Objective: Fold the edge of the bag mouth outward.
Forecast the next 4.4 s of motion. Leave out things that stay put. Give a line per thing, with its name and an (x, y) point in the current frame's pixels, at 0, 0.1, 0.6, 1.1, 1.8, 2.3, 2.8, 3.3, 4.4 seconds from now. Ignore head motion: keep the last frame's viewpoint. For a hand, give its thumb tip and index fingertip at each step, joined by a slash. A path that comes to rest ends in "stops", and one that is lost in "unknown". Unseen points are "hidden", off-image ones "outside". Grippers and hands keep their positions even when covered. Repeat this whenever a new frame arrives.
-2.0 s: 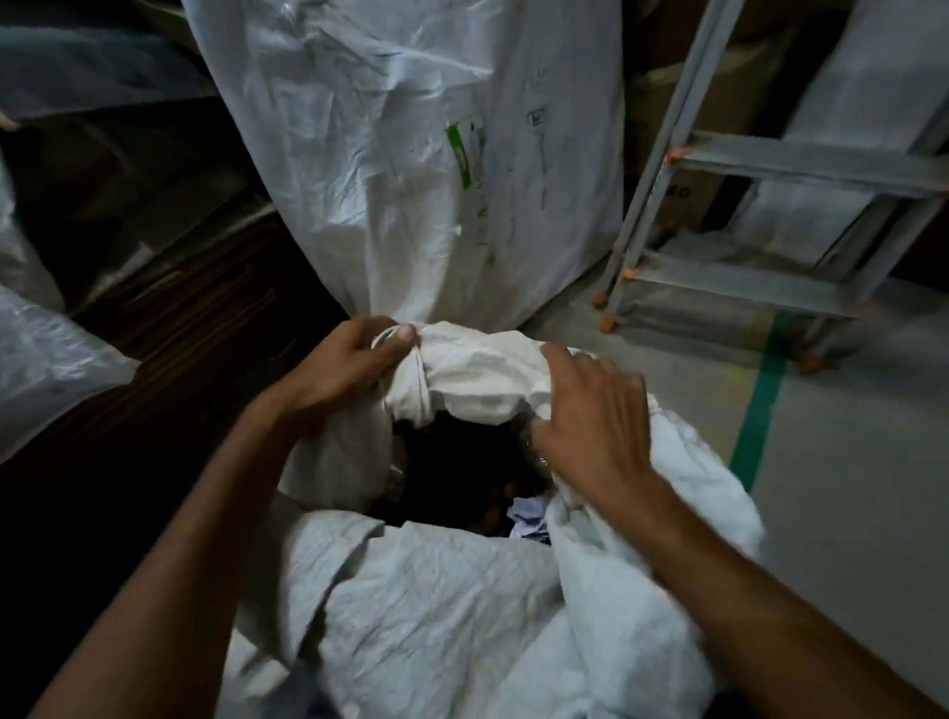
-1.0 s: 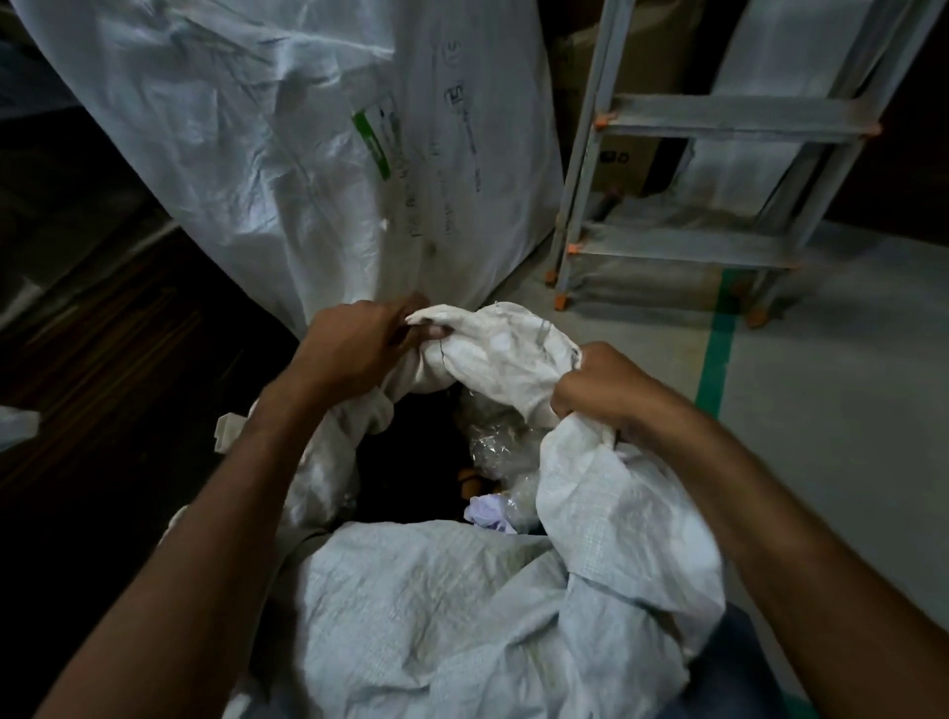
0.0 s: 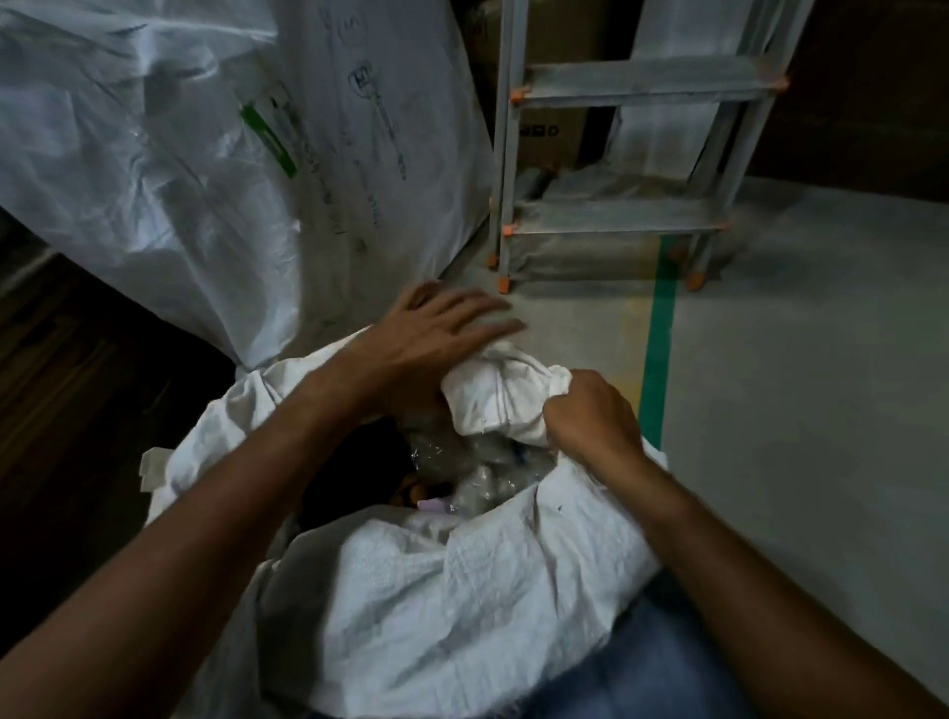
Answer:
white woven sack with blue lettering: (430, 549) (427, 551) (429, 538) (419, 539) (366, 642) outside outside outside outside
left hand: (460, 395)/(512, 322) (456, 427)/(527, 347) (519, 349)/(520, 325) (572, 440)/(532, 371) (502, 600)/(512, 590) outside/(480, 694) (448, 711)/(470, 617) outside/(489, 621) outside/(431, 670)
right hand: (558, 406)/(555, 394) (557, 414)/(557, 411) (515, 423)/(568, 333) (559, 415)/(597, 392) (619, 564)/(564, 521) (586, 567)/(574, 562) (615, 687)/(560, 612) (603, 570)/(592, 597) (548, 622)/(492, 609)

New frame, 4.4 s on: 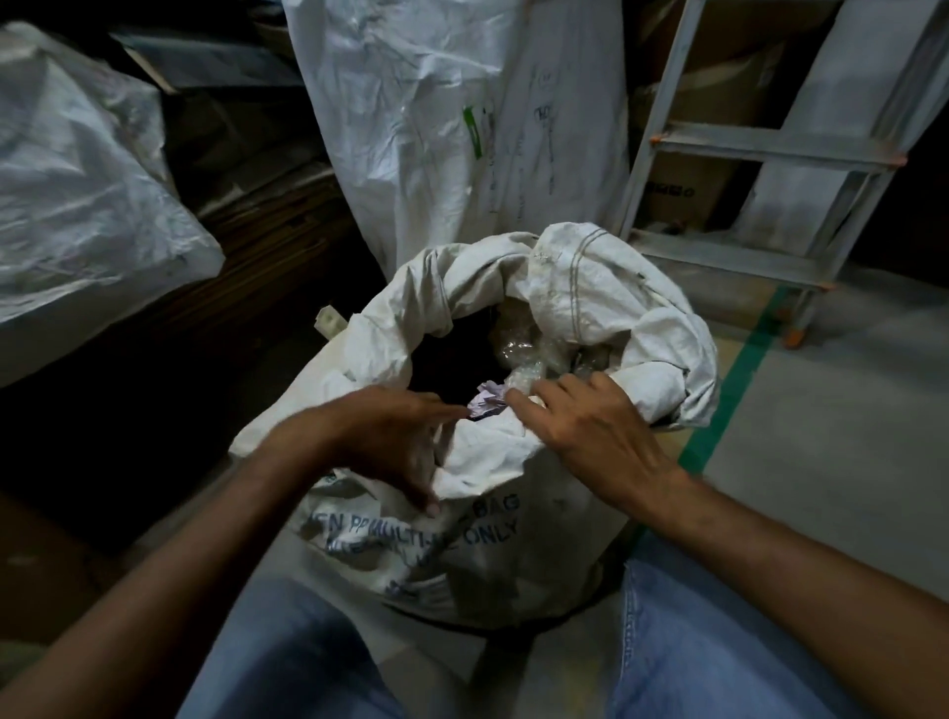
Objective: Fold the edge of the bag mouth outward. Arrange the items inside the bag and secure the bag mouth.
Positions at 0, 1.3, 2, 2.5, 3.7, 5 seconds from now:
white woven sack with blue lettering: (474, 445) (457, 421) (456, 431) (444, 412) (449, 391) (452, 370)
left hand: (435, 509)/(467, 418) (337, 416)/(363, 405) (350, 380)/(327, 363) (298, 314)/(317, 321) (387, 325)/(368, 253) (448, 277)/(459, 229)
right hand: (553, 398)/(520, 378) (512, 414)/(501, 420) (470, 504)/(445, 482) (368, 319)/(336, 272) (409, 283)/(401, 270) (498, 260)/(515, 248)

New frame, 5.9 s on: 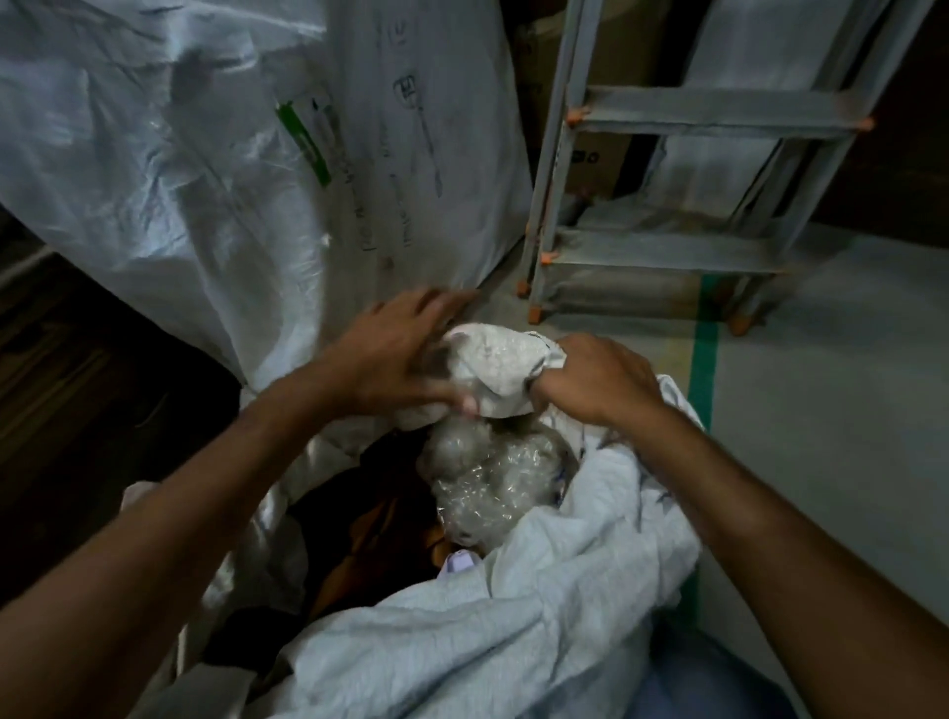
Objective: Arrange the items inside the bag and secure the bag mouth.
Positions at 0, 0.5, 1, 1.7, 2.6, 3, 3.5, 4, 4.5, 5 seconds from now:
white woven sack with blue lettering: (460, 586) (471, 571) (411, 602) outside outside outside outside outside outside outside
left hand: (486, 409)/(480, 322) (502, 358)/(479, 351) (654, 563)/(587, 501) outside/(631, 673) outside outside outside outside outside outside
right hand: (529, 404)/(542, 387) (567, 446)/(597, 397) (613, 431)/(622, 389) (678, 606)/(663, 580) outside outside outside outside outside (791, 718)/(763, 710)

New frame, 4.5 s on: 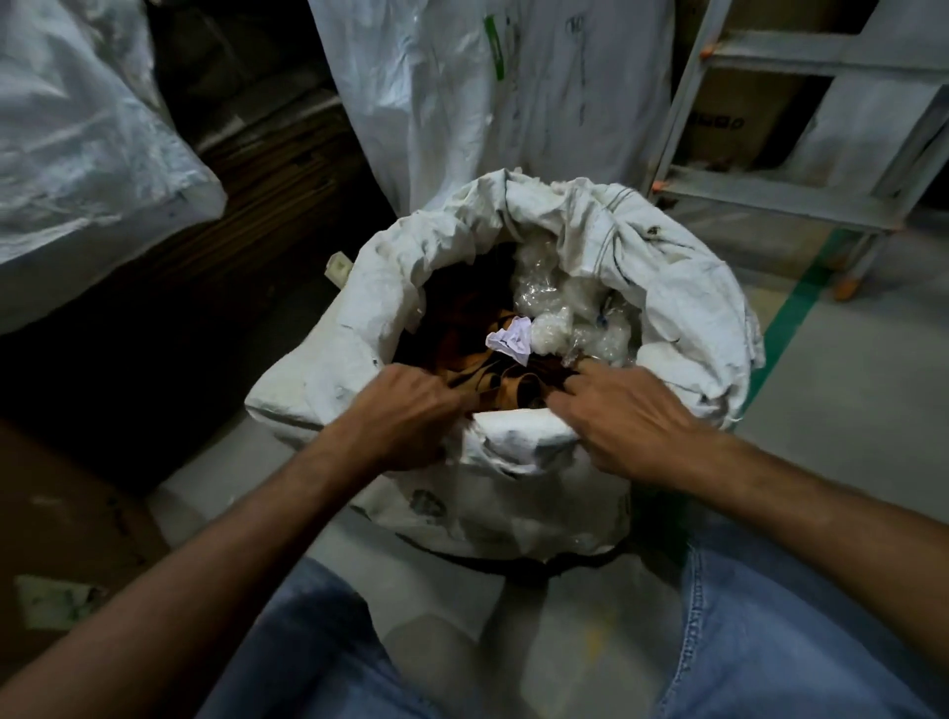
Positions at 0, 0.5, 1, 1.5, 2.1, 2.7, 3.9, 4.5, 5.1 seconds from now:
white woven sack with blue lettering: (504, 415) (553, 404) (547, 401) (535, 387) (545, 345) (526, 341) (507, 310) (521, 308) (526, 308)
left hand: (446, 439)/(480, 387) (526, 495)/(560, 415) (472, 452)/(481, 409) (426, 340)/(407, 354) (409, 290)/(400, 297) (431, 298)/(384, 280) (400, 247)/(393, 258) (429, 250)/(425, 251) (467, 207)/(467, 206)
right hand: (578, 420)/(570, 414) (716, 422)/(693, 399) (561, 442)/(552, 409) (546, 393)/(533, 386) (480, 317)/(451, 279) (420, 257)/(422, 259) (444, 243)/(444, 222) (511, 240)/(494, 190) (528, 207)/(554, 177)

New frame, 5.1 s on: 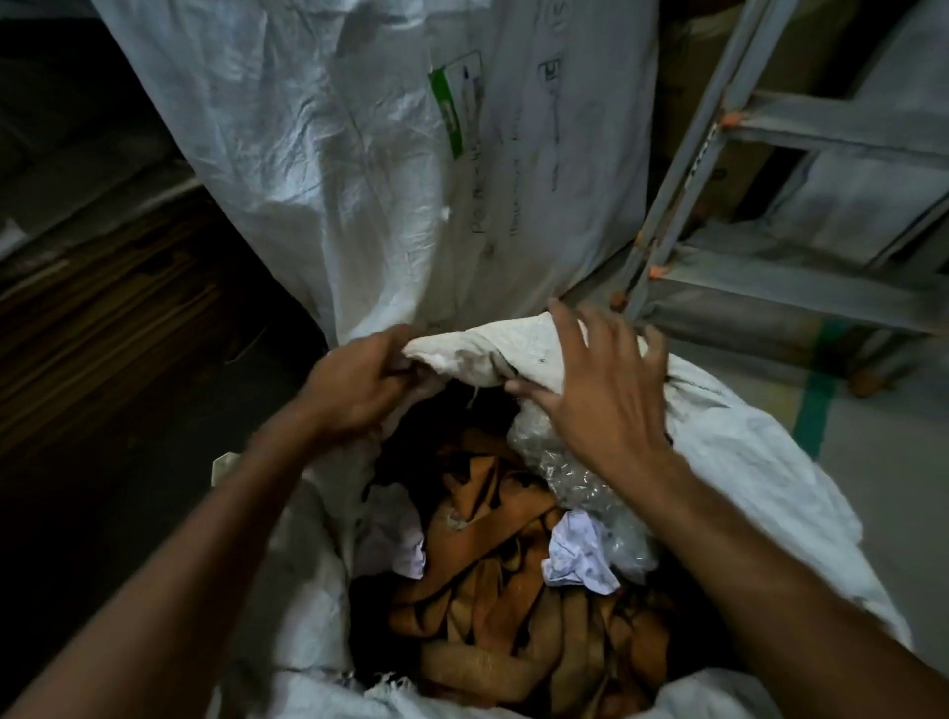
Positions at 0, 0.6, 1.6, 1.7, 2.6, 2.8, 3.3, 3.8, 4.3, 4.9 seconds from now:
white woven sack with blue lettering: (541, 556) (564, 524) (555, 521) (556, 516) (552, 528) (540, 536) (550, 641) (546, 693) outside outside
left hand: (430, 380)/(428, 363) (491, 302)/(491, 298) (604, 293)/(602, 291) (667, 319)/(654, 300) (710, 384)/(691, 365) (762, 472)/(713, 473) (834, 702)/(769, 656) outside outside outside
right hand: (525, 375)/(558, 320) (548, 340)/(584, 313) (662, 359)/(683, 359) (666, 345)/(685, 377) (714, 373)/(715, 399) (729, 415)/(775, 387) (821, 505)/(846, 485) (806, 596)/(793, 569) outside/(847, 588) outside

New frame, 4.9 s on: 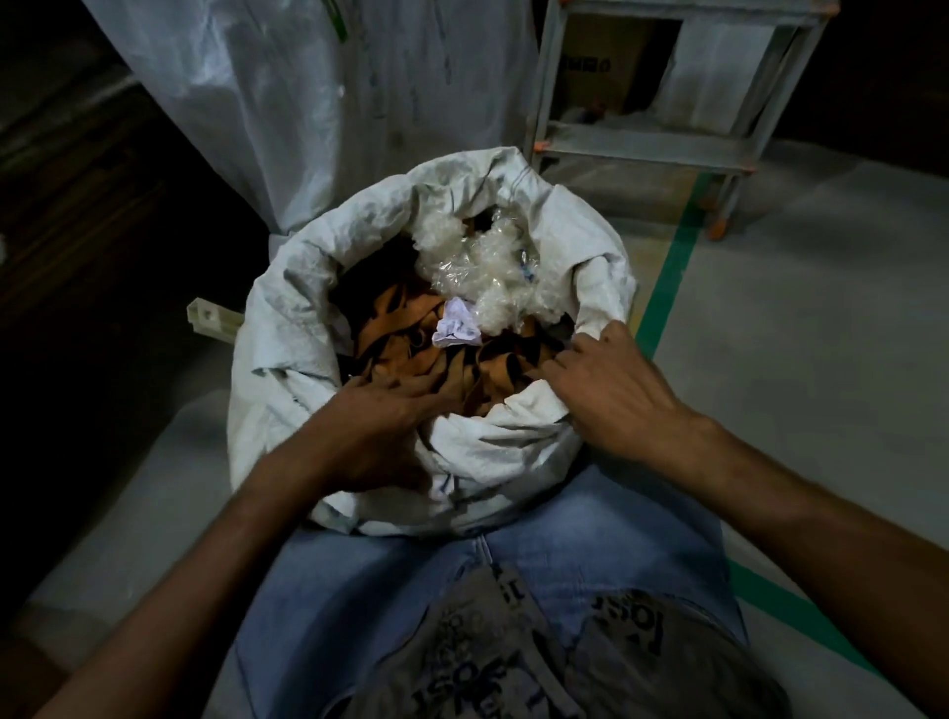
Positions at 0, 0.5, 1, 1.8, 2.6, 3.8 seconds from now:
white woven sack with blue lettering: (430, 371) (425, 363) (427, 361) (427, 356) (423, 345) (428, 332)
left hand: (430, 489)/(462, 395) (396, 476)/(414, 419) (360, 455)/(380, 437) (307, 347)/(281, 359) (303, 297)/(256, 301) (297, 245)/(294, 240)
right hand: (575, 407)/(562, 381) (489, 418)/(479, 427) (434, 486)/(482, 453) (421, 489)/(393, 453) (300, 267)/(295, 269) (373, 209)/(390, 197)

